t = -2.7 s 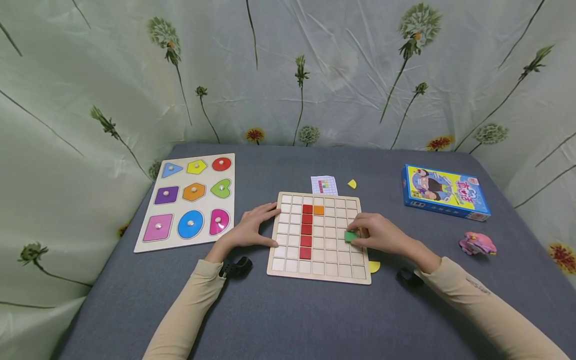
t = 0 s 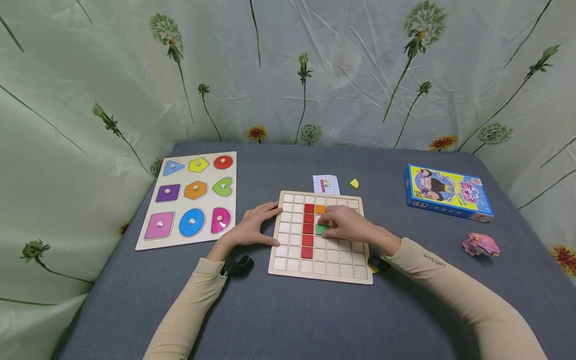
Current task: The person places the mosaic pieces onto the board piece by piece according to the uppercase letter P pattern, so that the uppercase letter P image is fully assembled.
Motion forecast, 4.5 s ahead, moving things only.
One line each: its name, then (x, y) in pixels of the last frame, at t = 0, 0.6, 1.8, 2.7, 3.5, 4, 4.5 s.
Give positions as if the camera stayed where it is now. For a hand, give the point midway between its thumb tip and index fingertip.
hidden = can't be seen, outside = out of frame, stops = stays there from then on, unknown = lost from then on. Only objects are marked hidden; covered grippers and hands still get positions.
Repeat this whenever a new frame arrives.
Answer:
right hand: (317, 233) (317, 230) (338, 207) (354, 186) (352, 184) (354, 187) (358, 190)

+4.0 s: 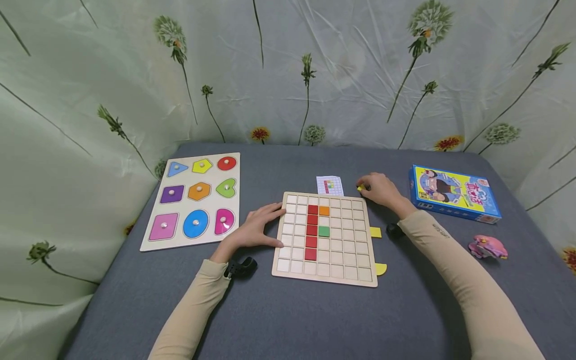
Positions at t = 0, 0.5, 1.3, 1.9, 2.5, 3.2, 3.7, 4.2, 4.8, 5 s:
yellow quarter-circle tile: (360, 188) (363, 191) (363, 197) (360, 201) (353, 203) (346, 207) (341, 209) (338, 210) (335, 211) (334, 213)
right hand: (358, 188) (362, 191) (360, 198) (356, 203) (349, 206) (342, 209) (337, 211) (333, 212) stops

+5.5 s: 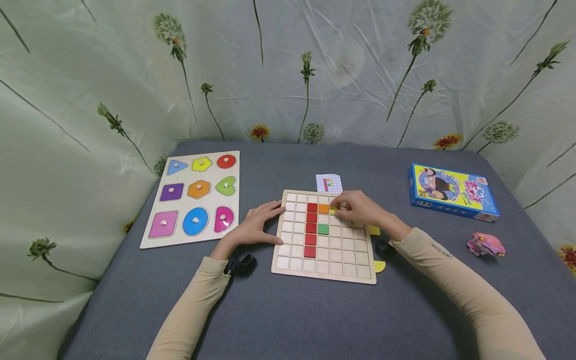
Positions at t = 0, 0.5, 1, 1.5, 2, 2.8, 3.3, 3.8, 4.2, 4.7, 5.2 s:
yellow quarter-circle tile: (379, 266) (379, 266) (379, 266) (379, 266) (379, 266) (379, 264) (382, 258) (380, 251) (370, 247) (358, 240) (347, 236)
right hand: (331, 212) (338, 214) (353, 224) (371, 237) (379, 261) (374, 269) (376, 263) (376, 256) (365, 252) (352, 245) (341, 240)

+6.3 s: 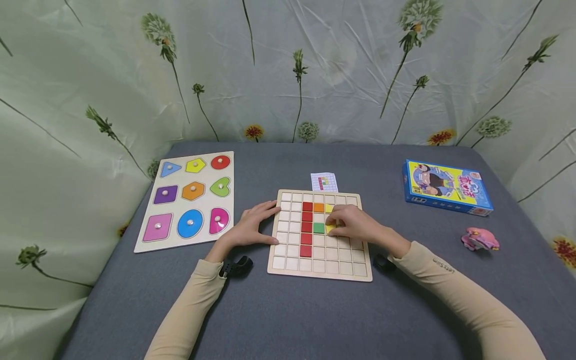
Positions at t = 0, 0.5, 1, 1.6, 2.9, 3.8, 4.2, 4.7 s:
yellow square tile: (369, 227) (369, 227) (369, 227) (369, 227) (373, 226) (359, 221) (350, 218) (340, 219)
right hand: (325, 232) (323, 230) (331, 225) (354, 221) (369, 228) (355, 223) (346, 220) (336, 221)

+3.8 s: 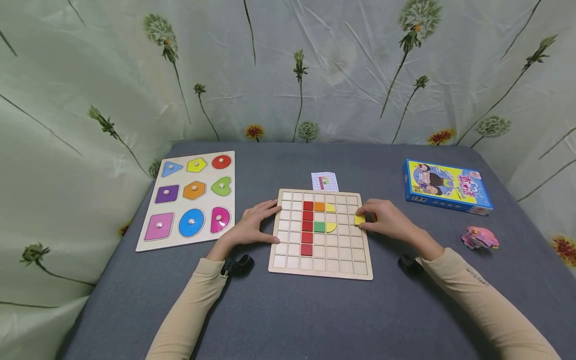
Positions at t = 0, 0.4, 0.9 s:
yellow square tile: (359, 220) (350, 217) (341, 218)
right hand: (355, 222) (346, 219) (337, 220)

